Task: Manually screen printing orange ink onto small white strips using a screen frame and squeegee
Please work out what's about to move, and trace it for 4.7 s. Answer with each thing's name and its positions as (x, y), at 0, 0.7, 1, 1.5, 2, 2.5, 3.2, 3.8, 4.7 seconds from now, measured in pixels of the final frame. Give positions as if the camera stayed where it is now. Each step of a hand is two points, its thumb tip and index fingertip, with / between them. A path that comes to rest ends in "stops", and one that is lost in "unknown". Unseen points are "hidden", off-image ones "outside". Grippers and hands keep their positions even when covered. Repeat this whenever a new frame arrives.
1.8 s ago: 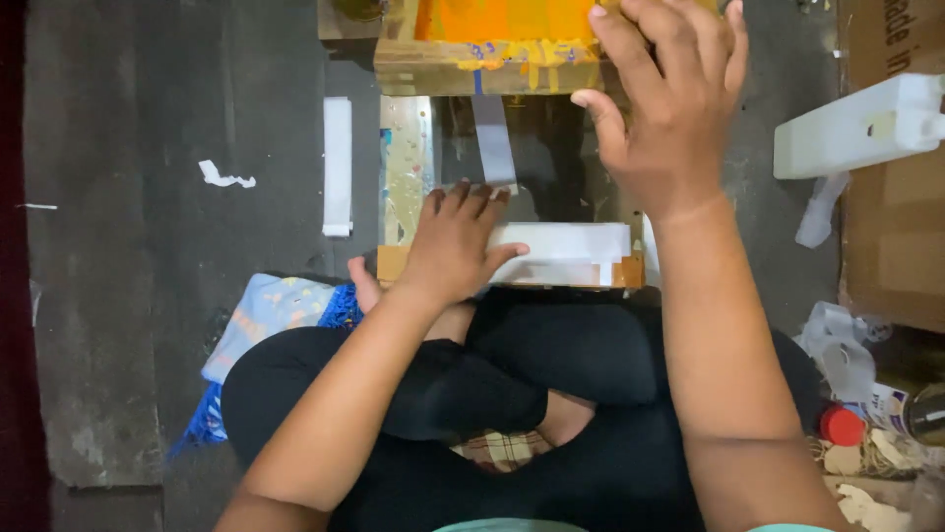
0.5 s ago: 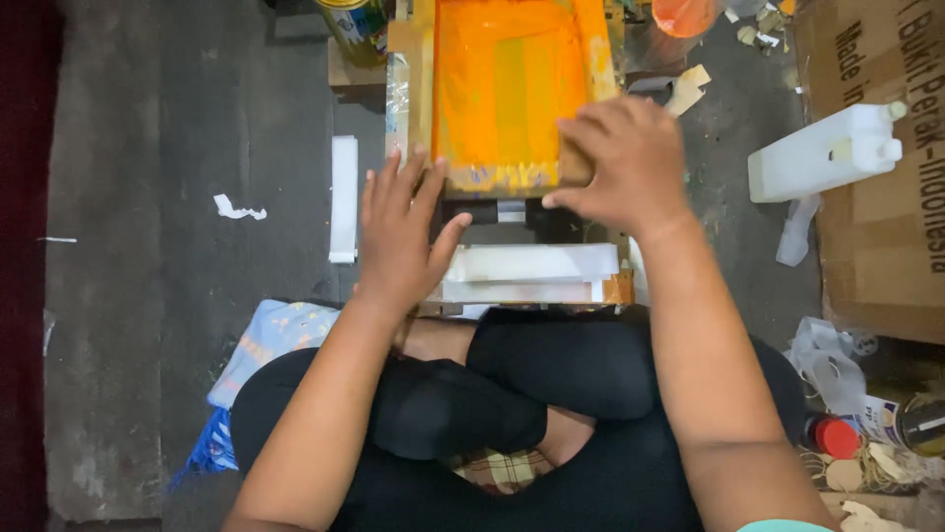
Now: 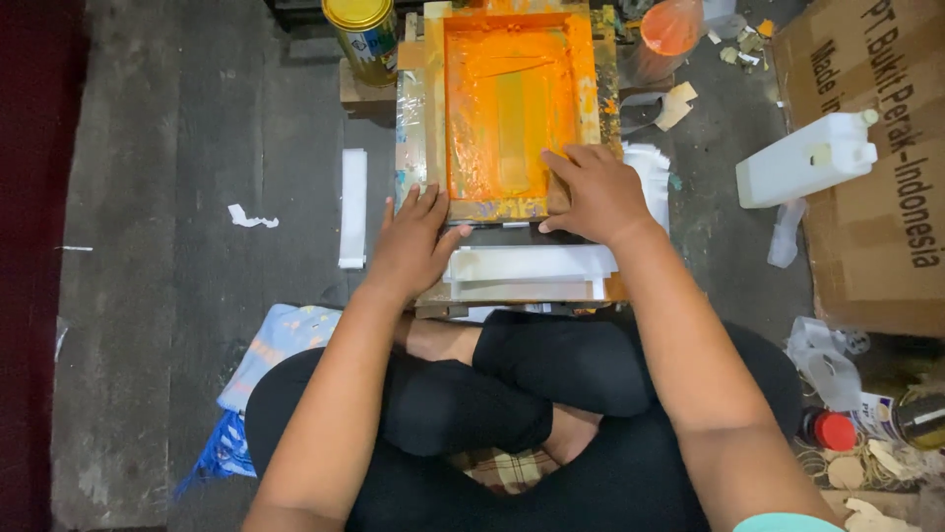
wooden squeegee: (564, 186) (519, 112) (523, 172) (525, 192) (515, 111) (519, 191) (518, 116) (514, 183) (512, 115)
left hand: (471, 228)/(447, 196) (467, 211)/(446, 166) (471, 232)/(446, 194) (470, 241)/(447, 205) (470, 206)/(446, 171) (463, 229)/(442, 195) (469, 208)/(446, 175) (465, 221)/(443, 181) (466, 210)/(447, 169)
right hand: (549, 225)/(543, 158) (523, 125)/(505, 104) (532, 191)/(515, 167) (535, 206)/(516, 185) (523, 125)/(513, 117) (528, 208)/(513, 189) (523, 125)/(516, 122) (521, 198)/(508, 182) (512, 121)/(512, 121)

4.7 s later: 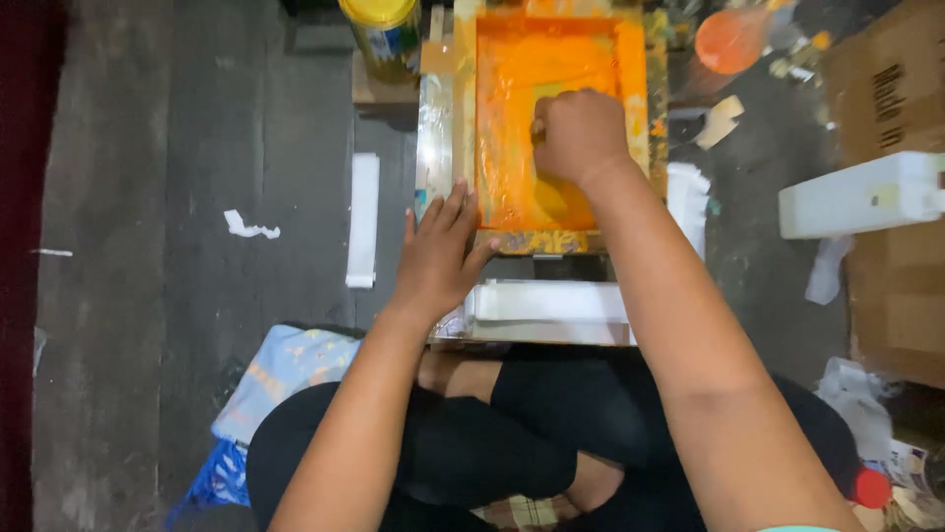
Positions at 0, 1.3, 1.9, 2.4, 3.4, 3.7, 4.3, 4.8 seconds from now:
wooden squeegee: (546, 129) (557, 167) (556, 219) (556, 225) (548, 225) (548, 225) (557, 132) (561, 222)
left hand: (495, 240)/(474, 190) (499, 245)/(474, 199) (493, 256)/(470, 208) (497, 264)/(473, 219) (497, 268)/(471, 219) (498, 272)/(472, 223) (498, 236)/(477, 188) (493, 263)/(469, 214)
right hand: (547, 135)/(546, 135) (579, 188)/(552, 155) (571, 237)/(549, 207) (577, 246)/(547, 216) (564, 252)/(537, 203) (570, 249)/(536, 204) (564, 120)/(561, 135) (573, 237)/(559, 216)

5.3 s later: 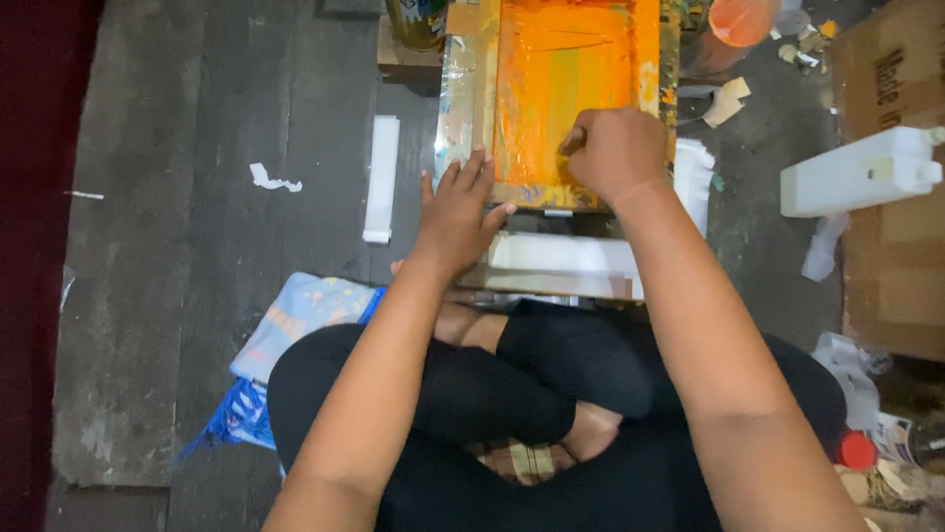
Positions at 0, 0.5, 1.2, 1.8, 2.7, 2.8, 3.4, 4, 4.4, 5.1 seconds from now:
wooden squeegee: (579, 142) (560, 122) (568, 183) (558, 126) (565, 172) (571, 139) (560, 153) (561, 188) (561, 108) (646, 209)
left hand: (514, 207)/(492, 164) (510, 193)/(491, 146) (510, 219)/(488, 176) (513, 190)/(492, 147) (513, 212)/(492, 171) (513, 204)/(493, 160) (506, 201)/(493, 163) (505, 216)/(490, 184) (510, 189)/(494, 154) (507, 216)/(489, 182)
right hand: (586, 149)/(579, 144) (572, 131)/(560, 136) (575, 201)/(559, 176) (562, 139)/(551, 118) (573, 187)/(555, 167) (586, 154)/(566, 141) (567, 177)/(553, 142) (570, 206)/(552, 176) (562, 124)/(553, 97) (659, 230)/(634, 188)

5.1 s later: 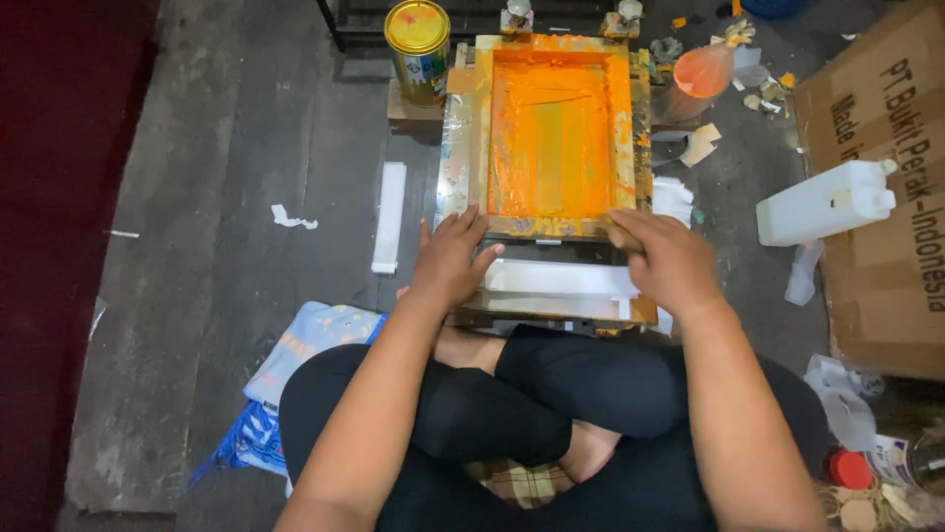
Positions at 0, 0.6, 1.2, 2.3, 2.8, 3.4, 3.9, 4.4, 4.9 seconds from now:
wooden screen frame with orange ink: (552, 136) (554, 134) (555, 137) (561, 106) (564, 100) (562, 104) (557, 116) (552, 131) (555, 129)
wooden squeegee: (628, 236) (625, 210) (617, 211) (655, 156) (658, 148) (657, 149) (642, 173) (617, 203) (630, 197)
translucent white strip: hidden hidden hidden (550, 223) (546, 213) (545, 217) (537, 252) (528, 233) (532, 222)
left hand: (503, 245)/(487, 216) (504, 236)/(476, 196) (496, 236)/(476, 200) (512, 245)/(512, 239) (538, 249)/(550, 239) (530, 258)/(541, 245) (459, 236)/(470, 216) (475, 226)/(473, 213) (467, 218)/(465, 204)
right hand: (641, 255)/(615, 218) (614, 234)/(603, 191) (594, 247)/(596, 192) (603, 196)/(637, 164) (609, 187)/(646, 152) (610, 188)/(646, 154) (601, 214)/(629, 170) (578, 251)/(580, 188) (586, 215)/(583, 199)

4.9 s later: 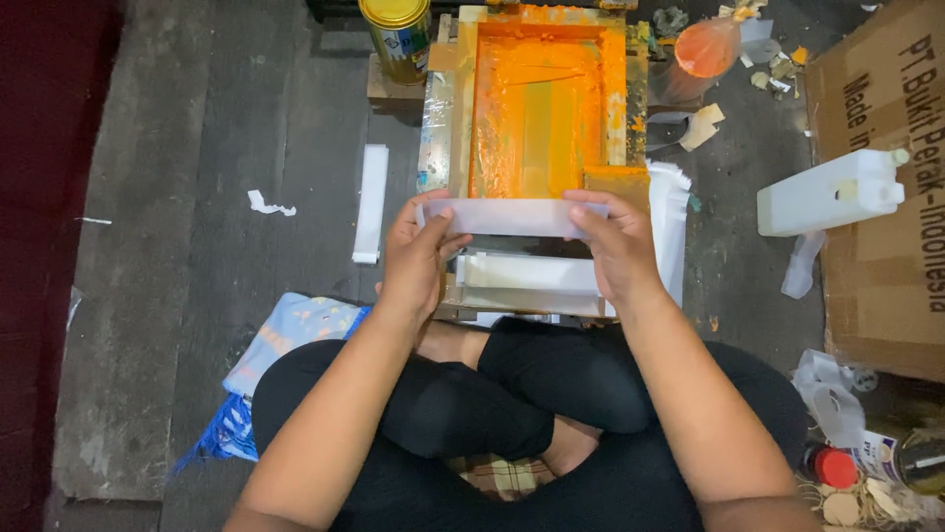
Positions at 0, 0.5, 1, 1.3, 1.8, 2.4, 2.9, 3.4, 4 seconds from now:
translucent white strip: (514, 217) (553, 232) (571, 241) (556, 236) (517, 219) (485, 208) (455, 228) (471, 222) (506, 201)
left hand: (445, 212)/(444, 197) (481, 224)/(479, 208) (497, 238)/(494, 226) (489, 231)/(485, 219) (451, 212)/(450, 201) (415, 192)/(417, 180) (497, 237)/(490, 211) (487, 227)/(483, 218) (421, 193)/(418, 183)
right hand: (572, 210)/(571, 191) (542, 233)/(528, 210) (532, 236)/(522, 220) (538, 231)/(531, 214) (562, 214)/(554, 198) (573, 207)/(561, 192) (537, 236)/(529, 215) (552, 228)/(546, 209) (588, 208)/(582, 195)

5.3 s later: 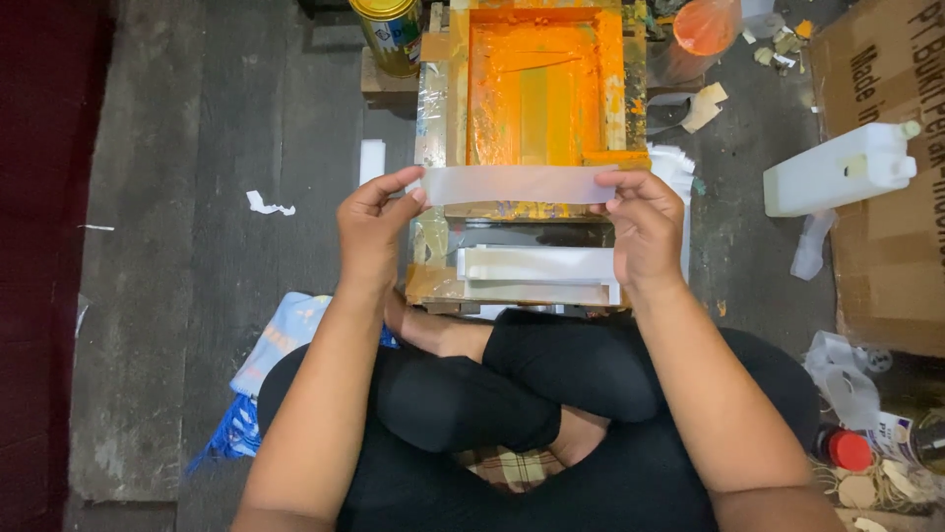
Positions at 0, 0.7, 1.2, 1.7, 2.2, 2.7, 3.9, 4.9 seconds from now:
translucent white strip: (514, 185) (546, 199) (593, 233) (589, 234) (546, 219) (488, 204) (452, 222) (455, 232)
left hand: (425, 194)/(414, 170) (452, 208)/(441, 184) (505, 240)/(494, 202) (501, 233)/(492, 204) (460, 208)/(446, 193) (402, 190)/(391, 171) (484, 226)/(487, 190) (504, 234)/(501, 209)
right hand: (612, 206)/(601, 177) (575, 213)/(570, 173) (537, 229)/(529, 204) (536, 228)/(526, 208) (549, 217)/(542, 198) (559, 208)/(554, 189) (548, 222)/(539, 204) (521, 245)/(524, 220)

